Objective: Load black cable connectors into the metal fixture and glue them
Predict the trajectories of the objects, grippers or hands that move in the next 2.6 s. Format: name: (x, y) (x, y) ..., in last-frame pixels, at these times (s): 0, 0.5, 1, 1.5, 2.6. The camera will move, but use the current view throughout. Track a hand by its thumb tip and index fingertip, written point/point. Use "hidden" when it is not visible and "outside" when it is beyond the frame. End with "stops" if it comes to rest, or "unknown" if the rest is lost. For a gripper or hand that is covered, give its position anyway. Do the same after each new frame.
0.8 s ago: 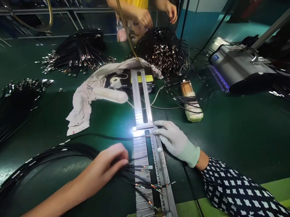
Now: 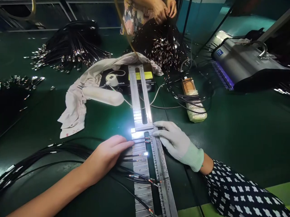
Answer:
black cable with metal connector: (135, 156) (137, 149) (134, 156) (138, 146) (138, 147)
left hand: (121, 148)/(135, 145) (121, 148)/(136, 144) (122, 161)/(127, 159) (126, 150)/(135, 147) (123, 163)/(131, 153)
right hand: (162, 137)/(154, 135) (163, 137)/(154, 135) (165, 143)/(157, 138) (165, 140)/(157, 138) (164, 144)/(157, 139)

